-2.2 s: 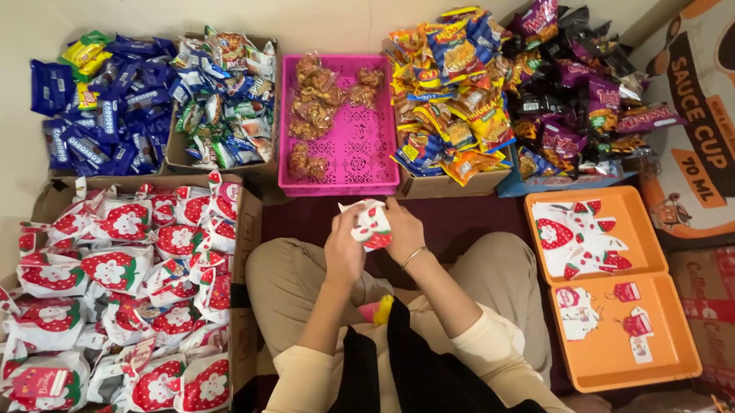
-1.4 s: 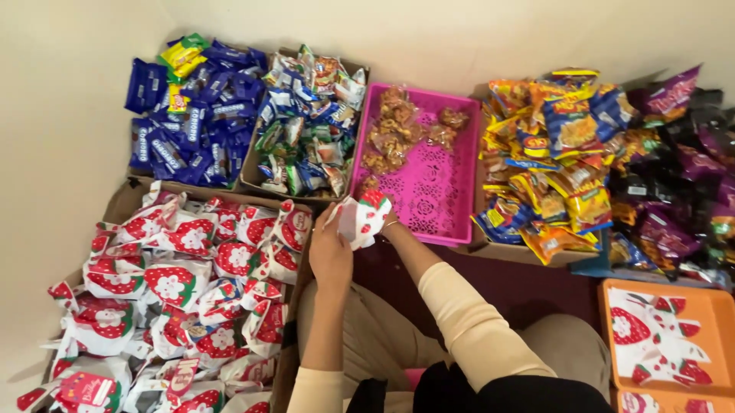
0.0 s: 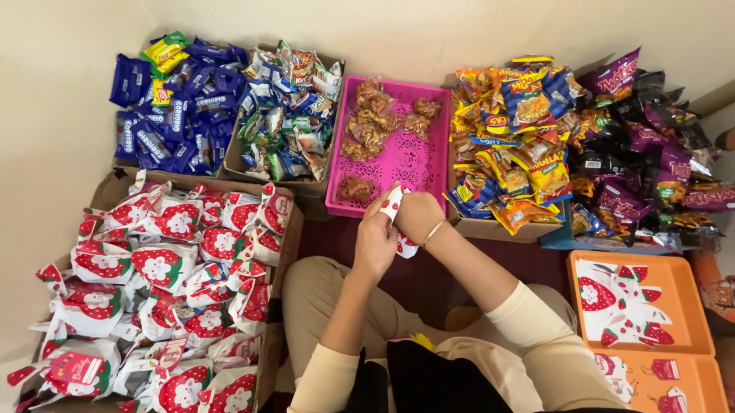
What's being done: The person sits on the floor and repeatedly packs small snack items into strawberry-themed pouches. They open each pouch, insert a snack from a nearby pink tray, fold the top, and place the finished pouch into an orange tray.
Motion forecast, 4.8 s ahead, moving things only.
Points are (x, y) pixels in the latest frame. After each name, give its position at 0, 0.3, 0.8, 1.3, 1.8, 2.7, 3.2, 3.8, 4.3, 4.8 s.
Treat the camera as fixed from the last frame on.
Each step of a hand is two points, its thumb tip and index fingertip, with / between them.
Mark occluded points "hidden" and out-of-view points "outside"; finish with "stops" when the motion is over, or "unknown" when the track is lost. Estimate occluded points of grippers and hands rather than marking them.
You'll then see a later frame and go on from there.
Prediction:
strawberry-print pouch: (397, 220) (375, 203) (300, 159) (273, 147) (311, 155) (377, 215) (404, 228) (268, 191) (189, 172) (207, 173)
clear bag of brown snacks: hidden hidden (303, 167) (280, 152) (313, 162) hidden hidden hidden hidden hidden
white, green and orange snack packet: hidden hidden hidden (282, 123) (354, 108) (387, 229) hidden hidden (194, 173) (210, 173)
left hand: (393, 228)/(394, 224) (372, 215)/(375, 206) (298, 177)/(274, 139) (272, 164)/(239, 129) (308, 173)/(283, 134) (369, 231)/(369, 201) (390, 244)/(405, 218) (272, 205)/(247, 176) (186, 189)/(149, 165) (206, 193)/(165, 164)
right hand: (399, 212)/(405, 217) (372, 204)/(376, 207) (318, 120)/(313, 109) (291, 134)/(286, 134) (366, 118)/(384, 98) (391, 243)/(406, 231) (406, 219)/(414, 230) (293, 195)/(285, 194) (253, 130)/(239, 114) (231, 117)/(237, 111)

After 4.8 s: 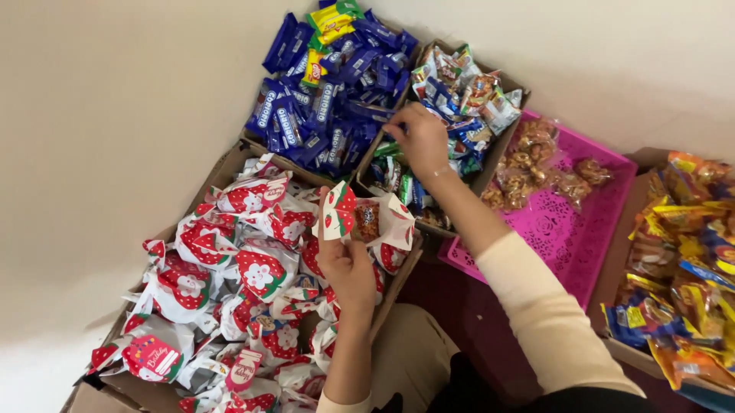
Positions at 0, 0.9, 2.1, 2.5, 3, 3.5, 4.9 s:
strawberry-print pouch: (363, 220) (552, 367) (626, 399) outside outside outside outside
blue Goriorio cookie packet: (369, 111) hidden outside outside outside outside outside
left hand: (351, 241)/(323, 197) (556, 388)/(598, 359) (592, 378)/(594, 342) (638, 409)/(622, 391) outside outside outside
right hand: (382, 129)/(392, 126) (566, 391)/(568, 392) outside outside outside outside outside

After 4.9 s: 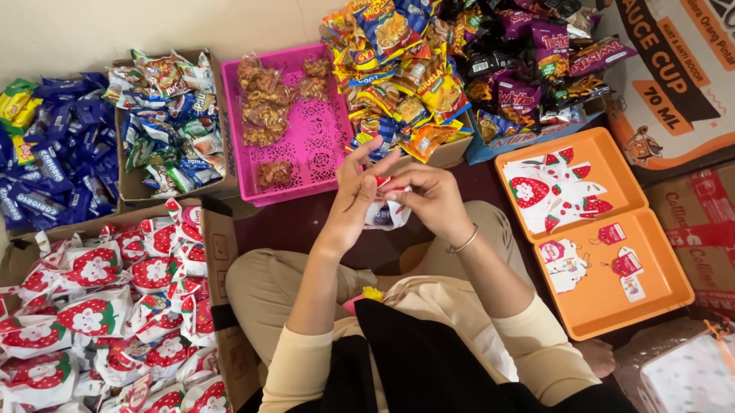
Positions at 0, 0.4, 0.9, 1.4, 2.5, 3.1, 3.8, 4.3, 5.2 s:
strawberry-print pouch: (387, 206) (391, 211) (450, 222) (495, 232) (479, 217) (396, 209) (354, 232) (369, 232) (365, 235)
pink birthday gift tag: hidden hidden hidden (553, 264) (590, 233) (436, 208) hidden hidden hidden
left hand: (372, 177)/(396, 150) (374, 191)/(377, 208) (459, 211)/(451, 206) (490, 235)/(488, 231) (487, 207)/(483, 207) (403, 202)/(400, 198) (376, 228)/(364, 197) (377, 232)/(369, 220) (302, 209)/(330, 213)
right hand: (383, 197)/(384, 189) (392, 188)/(393, 179) (472, 178)/(475, 173) (563, 261)/(566, 257) (611, 223)/(600, 219) (436, 196)/(442, 185) (373, 220)/(368, 198) (382, 193)/(394, 182) (389, 184)/(381, 189)

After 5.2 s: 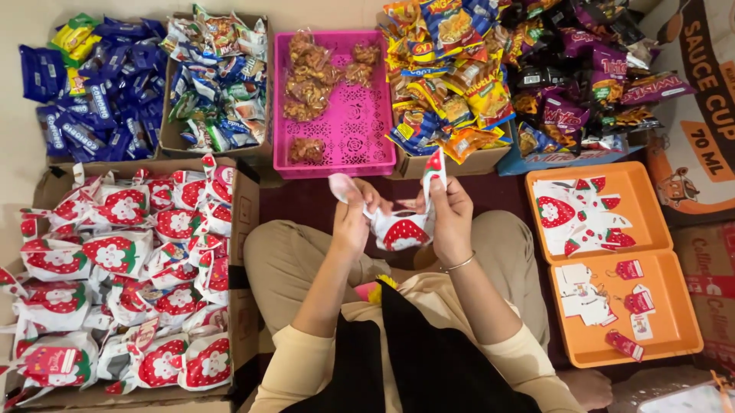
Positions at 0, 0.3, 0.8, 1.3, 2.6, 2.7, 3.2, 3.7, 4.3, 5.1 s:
strawberry-print pouch: (402, 227) (395, 219) (391, 222) (387, 229) (370, 220) (372, 222) (396, 236) (378, 237) (349, 213) (164, 257)
pink birthday gift tag: hidden hidden hidden hidden hidden hidden hidden hidden (374, 217) (172, 244)
left hand: (347, 190)/(370, 199) (370, 191)/(386, 180) (376, 187)/(371, 191) (374, 211)/(373, 217) (338, 178)/(347, 181) (345, 183)/(357, 186) (403, 230)/(391, 209) (370, 209)/(367, 214) (335, 189)/(329, 183) (105, 259)/(109, 247)
right hand: (434, 181)/(425, 185) (409, 183)/(412, 183) (390, 201)/(393, 198) (391, 209)/(395, 186) (415, 215)/(412, 223) (416, 209)/(414, 216) (382, 212)/(382, 209) (391, 196)/(373, 187) (369, 228)/(362, 196) (366, 263)/(352, 247)

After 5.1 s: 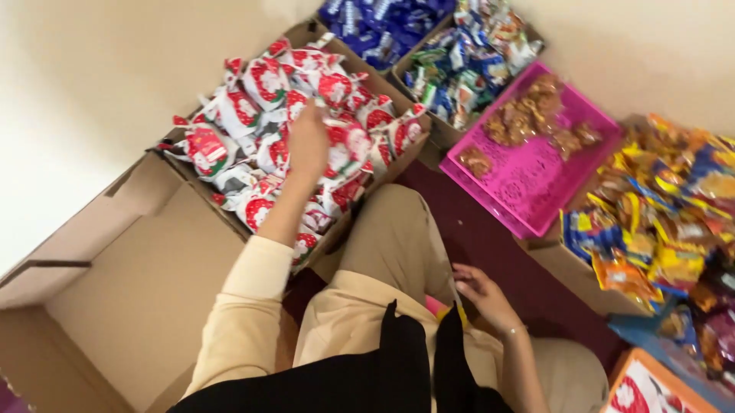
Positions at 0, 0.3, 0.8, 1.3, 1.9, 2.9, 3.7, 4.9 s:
strawberry-print pouch: (342, 147) (270, 116) (279, 121) hidden hidden hidden hidden hidden
pink birthday gift tag: (356, 143) (280, 115) (282, 122) hidden hidden hidden hidden hidden
strawberry-print pouch: (643, 409) (643, 409) (643, 409) (643, 409) (643, 409) outside outside outside
left hand: (315, 114)/(320, 108) (242, 88)/(247, 93) (259, 98)/(256, 95) (289, 48)/(274, 20) (465, 251)/(459, 241) (510, 281)/(504, 277) outside (670, 411)/(671, 400)
right hand: (456, 285)/(454, 264) (484, 279)/(482, 270) (493, 287)/(489, 282) (506, 288)/(501, 283) (605, 367)/(600, 373) outside outside outside

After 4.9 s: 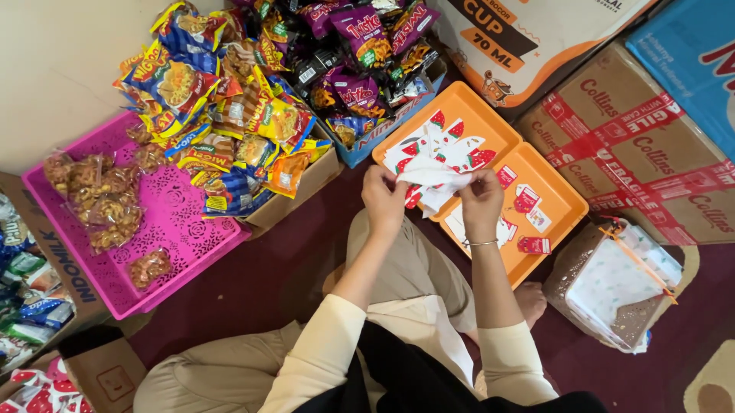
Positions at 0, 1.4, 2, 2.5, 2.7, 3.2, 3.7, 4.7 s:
strawberry-print pouch: (432, 178) (238, 256) (179, 318) (176, 312) (176, 315) (175, 316) (142, 342) (146, 322)
clear bag of brown snacks: (149, 267) (149, 267) (149, 267) (149, 267) (149, 267) (149, 267) (149, 267) (131, 239)
left hand: (403, 183)/(392, 181) (211, 262)/(211, 252) (161, 317)/(171, 313) (187, 327)/(174, 323) (174, 330)/(163, 325) (163, 316)/(159, 311) (119, 346)/(119, 350) (103, 343)/(114, 345)
right hand: (458, 178)/(468, 180) (280, 245)/(268, 247) (203, 327)/(207, 314) (191, 301)/(184, 296) (189, 305)/(176, 297) (172, 315)/(170, 317) (176, 265)/(169, 262) (127, 246)/(105, 226)

